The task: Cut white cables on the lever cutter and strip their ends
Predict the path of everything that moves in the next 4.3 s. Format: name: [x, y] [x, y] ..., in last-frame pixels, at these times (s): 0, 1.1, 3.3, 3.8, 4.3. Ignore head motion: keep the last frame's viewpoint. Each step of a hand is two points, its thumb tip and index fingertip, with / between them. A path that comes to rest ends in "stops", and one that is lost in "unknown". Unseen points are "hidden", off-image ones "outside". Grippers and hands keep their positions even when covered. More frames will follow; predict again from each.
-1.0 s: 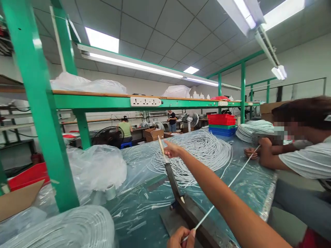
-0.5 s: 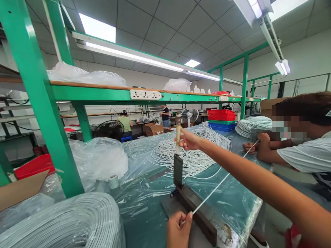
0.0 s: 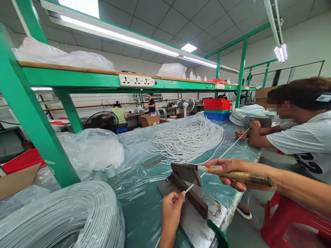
cutter lever with wooden handle: [215, 172] [215, 178] [159, 145] stops
white cable: [189, 188] [187, 190] hidden [134, 194] [201, 196]
right hand: [215, 167]/[207, 166] [220, 180]/[226, 187] [152, 124]/[153, 130] [170, 200]/[171, 206] [200, 173]/[200, 197]

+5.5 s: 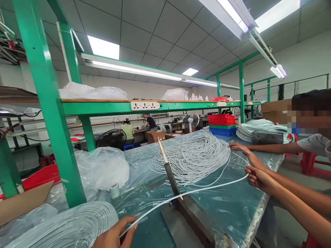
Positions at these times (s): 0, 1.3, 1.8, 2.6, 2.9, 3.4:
white cable: [186, 194] [205, 200] [206, 200] [208, 201] [203, 206] [198, 208]
right hand: [244, 165]/[250, 172] [208, 180]/[204, 196] unknown

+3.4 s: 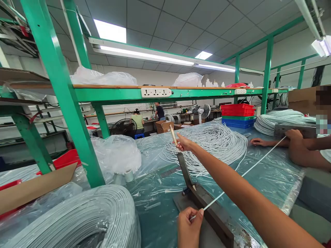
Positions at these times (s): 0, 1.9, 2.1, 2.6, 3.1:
cutter lever with wooden handle: [178, 150] hidden [206, 153] [177, 150] [177, 153]
white cable: [215, 200] [192, 202] [193, 200] [189, 201] [167, 195]
left hand: [203, 206]/[199, 222] [192, 205]/[193, 212] [194, 205]/[198, 216] [187, 206]/[196, 220] [171, 200]/[178, 211]

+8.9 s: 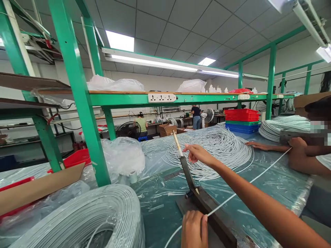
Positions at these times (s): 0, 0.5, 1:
cutter lever with wooden handle: [182, 155] [181, 153] [205, 155]
white cable: [222, 205] [216, 202] [215, 201]
right hand: [186, 146]/[183, 154] [174, 140]/[175, 147] [208, 138]/[203, 150]

